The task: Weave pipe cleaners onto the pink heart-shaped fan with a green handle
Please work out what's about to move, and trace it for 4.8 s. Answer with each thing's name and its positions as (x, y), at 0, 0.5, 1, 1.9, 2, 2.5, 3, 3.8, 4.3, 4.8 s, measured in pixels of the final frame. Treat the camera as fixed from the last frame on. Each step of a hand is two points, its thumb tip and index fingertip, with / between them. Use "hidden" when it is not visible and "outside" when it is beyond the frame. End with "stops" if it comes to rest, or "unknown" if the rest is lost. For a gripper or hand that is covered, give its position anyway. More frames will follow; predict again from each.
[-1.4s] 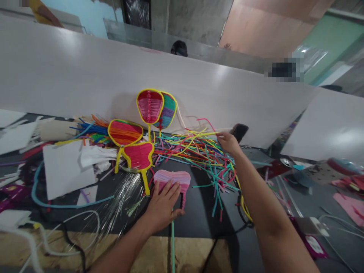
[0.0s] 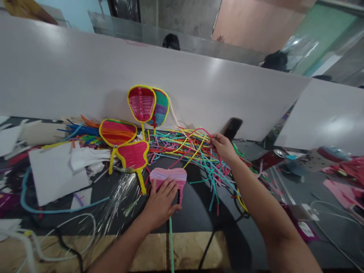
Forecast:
teal pipe cleaner: hidden hidden hidden (194, 198) (192, 195) (183, 194) (174, 192) (171, 190) (170, 187) (169, 187)
dark pink pipe cleaner: (209, 135) (213, 147) stops
left hand: (180, 206)/(180, 186) (181, 208)/(181, 187) (178, 198)/(178, 183) (155, 198)/(157, 194) (155, 198)/(157, 194) (162, 193)/(166, 190) (159, 192)/(163, 191) (144, 178)/(143, 177) (150, 191)/(153, 186) (155, 187)/(154, 187)
right hand: (211, 138)/(209, 139) (204, 170)/(203, 170) (205, 170)/(204, 171) (209, 197)/(205, 198) (205, 195)/(201, 196) (199, 193)/(196, 196) (184, 194)/(180, 189) (187, 193)/(184, 188) (183, 186)/(182, 185) (183, 186)/(180, 184)

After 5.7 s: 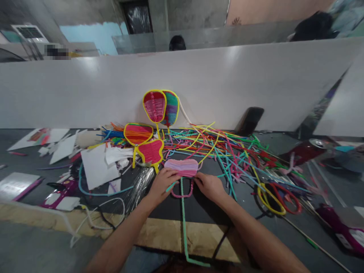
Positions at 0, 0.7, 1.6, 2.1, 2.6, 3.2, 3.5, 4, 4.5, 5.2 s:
left hand: (177, 183)/(182, 178) (176, 178)/(180, 176) (178, 179)/(181, 177) (180, 178)/(183, 178) (181, 177)/(184, 179) (179, 171)/(178, 177) stops
right hand: (196, 178)/(194, 177) (197, 178)/(194, 175) (186, 179)/(184, 179) (186, 177)/(182, 177) (185, 177)/(183, 174) (188, 177)/(186, 178) (185, 182)/(182, 179) (185, 176)/(181, 170) (186, 173)/(184, 173) (190, 175)/(189, 176)

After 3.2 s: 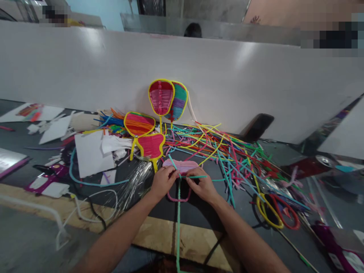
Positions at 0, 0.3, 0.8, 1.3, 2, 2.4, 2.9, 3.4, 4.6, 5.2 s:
pink heart-shaped fan with green handle: (180, 169) (180, 168) (180, 168) (180, 169) (180, 167) (180, 167) (179, 166) (179, 167) (182, 161) (184, 163)
left hand: (179, 171)/(176, 176) (179, 171)/(176, 177) (179, 172)/(177, 177) (179, 172)/(177, 176) (176, 171)/(176, 176) (177, 171)/(176, 175) (176, 171)/(176, 175) (176, 170)/(176, 175) (171, 164)/(169, 167) (172, 168)/(172, 170)
right hand: (188, 177)/(186, 178) (183, 182)/(181, 178) (184, 175)/(181, 169) (186, 173)/(184, 173) (190, 175)/(188, 176) (184, 177)/(180, 176) (185, 175)/(181, 172) (184, 175)/(181, 172) (196, 171)/(193, 172) (199, 169)/(202, 164)

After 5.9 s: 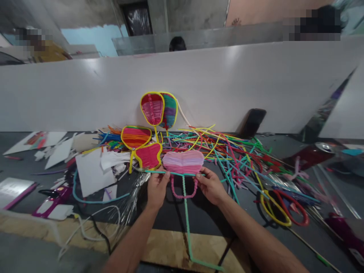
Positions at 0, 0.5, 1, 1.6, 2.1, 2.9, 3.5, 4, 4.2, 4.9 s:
pink heart-shaped fan with green handle: (183, 167) (182, 169) (177, 172) (165, 168) (172, 171) (175, 173) (179, 172) (183, 175) stops
teal pipe cleaner: (180, 174) (179, 176) (175, 179) (165, 175) (174, 180) (175, 181) (179, 180) (183, 183) stops
left hand: (169, 172)/(168, 173) (168, 172)/(165, 170) (179, 180)/(175, 176) (167, 175)/(164, 176) (176, 179)/(171, 177) (179, 180)/(174, 175) (176, 177)/(173, 171) (179, 180)/(176, 174) (180, 179)/(176, 180) (177, 178)/(178, 181)
right hand: (196, 175)/(197, 169) (195, 176)/(196, 170) (190, 180)/(189, 175) (199, 173)/(206, 164) (190, 177)/(191, 184) (188, 182)/(188, 185) (189, 179)/(189, 183) (183, 189)/(184, 185) (184, 187)/(186, 187) (186, 184)/(186, 185)

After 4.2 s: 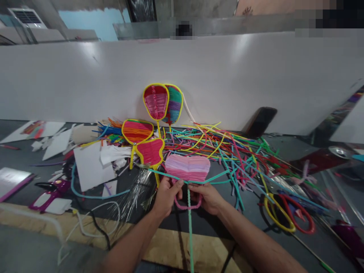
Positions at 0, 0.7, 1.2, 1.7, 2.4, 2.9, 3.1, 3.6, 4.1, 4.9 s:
pink heart-shaped fan with green handle: (187, 174) (187, 172) (191, 172) (192, 171) (181, 170) (180, 171) (176, 168) (176, 168) (183, 176) (176, 168)
teal pipe cleaner: (187, 182) (187, 181) (189, 180) (190, 179) (181, 178) (181, 178) (177, 176) (177, 177) (180, 185) (173, 177)
left hand: (183, 179)/(179, 179) (180, 177)/(181, 179) (178, 176)/(177, 176) (177, 175)/(171, 176) (183, 179)/(182, 173) (183, 179)/(183, 177) (180, 177)/(179, 175) (180, 177)/(177, 176) (183, 185)/(179, 178) (177, 176)/(176, 175)
right hand: (188, 187)/(189, 187) (189, 184)/(190, 184) (189, 183)/(188, 181) (190, 182)/(191, 180) (195, 178)/(200, 168) unknown

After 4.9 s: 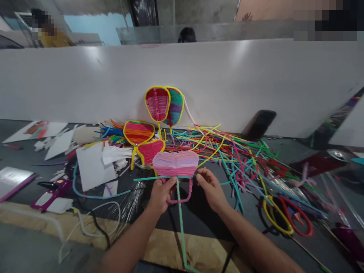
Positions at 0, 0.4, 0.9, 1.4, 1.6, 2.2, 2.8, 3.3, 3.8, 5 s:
pink heart-shaped fan with green handle: (176, 169) (188, 176) (192, 174) (192, 174) (192, 174) (194, 173) (193, 174) (193, 174) (193, 174) (182, 167)
teal pipe cleaner: (173, 177) (177, 183) (179, 177) (178, 178) (178, 179) (181, 179) (182, 180) (183, 181) (183, 181) (182, 176)
left hand: (178, 176)/(176, 175) (188, 185)/(188, 179) (181, 179)/(173, 170) (175, 177)/(174, 176) (175, 177)/(173, 178) (176, 177)/(172, 178) (177, 175)/(173, 171) (177, 176)/(174, 174) (177, 174)/(176, 175) (172, 172)/(169, 173)
right hand: (198, 175)/(198, 172) (189, 187)/(186, 179) (191, 183)/(190, 180) (191, 183)/(192, 182) (191, 183)/(193, 185) (192, 181)/(193, 180) (191, 182)/(192, 179) (191, 183)/(192, 182) (192, 182)/(192, 180) (199, 174)/(200, 169)

